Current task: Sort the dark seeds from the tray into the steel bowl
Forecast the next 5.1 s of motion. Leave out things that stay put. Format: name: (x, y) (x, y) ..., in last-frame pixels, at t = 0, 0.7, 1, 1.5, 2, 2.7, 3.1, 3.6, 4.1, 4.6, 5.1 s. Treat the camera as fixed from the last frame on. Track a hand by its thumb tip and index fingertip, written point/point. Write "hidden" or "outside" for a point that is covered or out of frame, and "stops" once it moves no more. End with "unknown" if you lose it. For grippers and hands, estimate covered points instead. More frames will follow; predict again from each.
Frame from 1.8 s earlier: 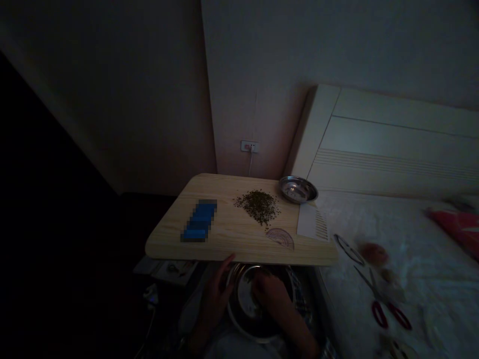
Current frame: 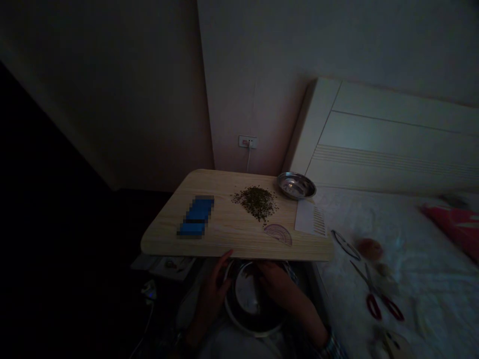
right hand: (265, 280)/(252, 264) (261, 280)/(247, 268) (261, 277)/(247, 268) (259, 275)/(252, 276) (259, 275)/(252, 274) (254, 271)/(250, 270) (253, 276)/(248, 278) (280, 213)/(278, 214) (279, 209)/(276, 210) (266, 268)/(260, 269) (260, 277)/(257, 268)

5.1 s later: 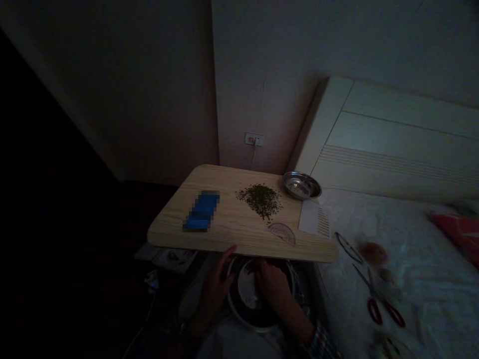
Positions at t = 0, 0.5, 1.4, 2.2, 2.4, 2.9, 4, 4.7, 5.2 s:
clear plastic protractor: (283, 232) (283, 232) (283, 232) (283, 224) (282, 224) (286, 226) (291, 214) stops
right hand: (262, 273)/(259, 265) (262, 267)/(259, 266) (284, 213)/(282, 213) (285, 233)/(286, 226) (286, 234)/(287, 228) (284, 237)/(288, 227) (290, 224)/(287, 219) stops

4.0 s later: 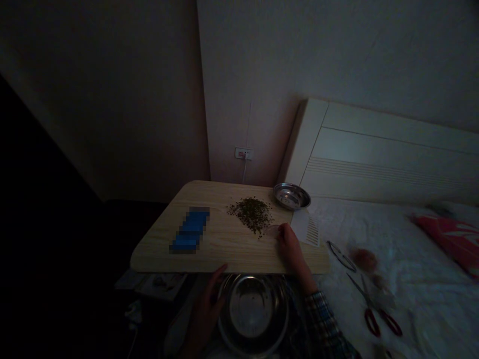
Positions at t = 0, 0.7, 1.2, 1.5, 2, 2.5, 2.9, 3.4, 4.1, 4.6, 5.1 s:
clear plastic protractor: (274, 231) (276, 232) (274, 232) (273, 234) (271, 236) (271, 237) (268, 244) (264, 254) (264, 255) (271, 240) (270, 236)
right hand: (282, 237)/(279, 232) (284, 239)/(281, 232) (283, 238)/(279, 232) (282, 239)/(278, 234) (281, 240)/(278, 235) (280, 243)/(278, 235) (277, 249)/(273, 243) (275, 259)/(270, 252) (273, 263)/(273, 255) (280, 248)/(280, 241) (277, 245)/(275, 237)

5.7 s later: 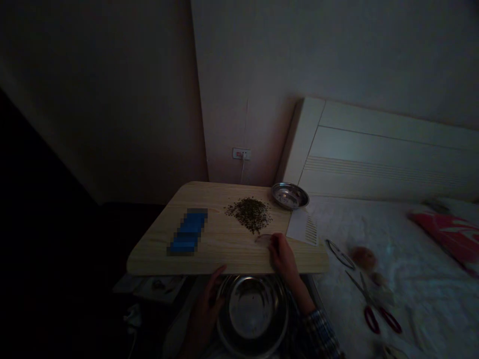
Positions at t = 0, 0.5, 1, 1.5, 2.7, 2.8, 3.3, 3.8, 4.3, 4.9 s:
clear plastic protractor: (265, 239) (267, 239) (266, 238) (265, 238) (260, 247) (261, 248) (259, 264) (260, 260) (266, 248) (270, 240)
right hand: (274, 247)/(271, 240) (276, 246)/(274, 239) (275, 246)/(273, 239) (275, 246)/(271, 238) (272, 252)/(268, 245) (271, 254)/(268, 246) (270, 265)/(266, 258) (270, 265)/(267, 258) (272, 256)/(273, 247) (276, 248)/(277, 243)

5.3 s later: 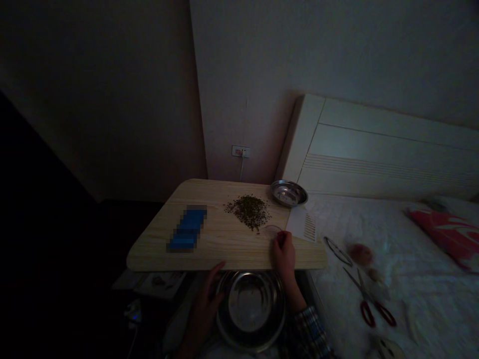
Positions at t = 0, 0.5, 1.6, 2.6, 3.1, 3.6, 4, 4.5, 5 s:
clear plastic protractor: (272, 231) (271, 230) (266, 233) (265, 233) (263, 233) stops
right hand: (277, 239)/(279, 235) (276, 237)/(277, 232) (272, 240)/(272, 235) (272, 241)/(271, 235) stops

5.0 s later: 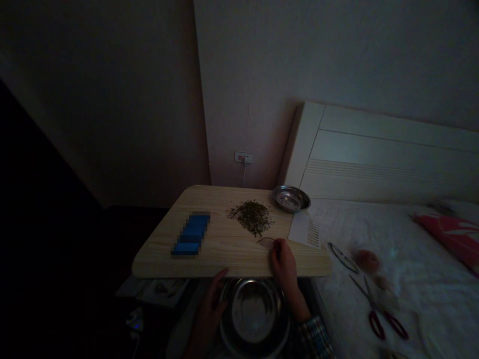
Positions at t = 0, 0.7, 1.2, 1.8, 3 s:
large steel bowl: (254, 315) (255, 316) (254, 316) (254, 316) (246, 302)
left hand: (225, 300)/(225, 272) (226, 299)/(226, 272) (225, 299)/(226, 272) (225, 298)/(226, 272) (217, 285)/(222, 268)

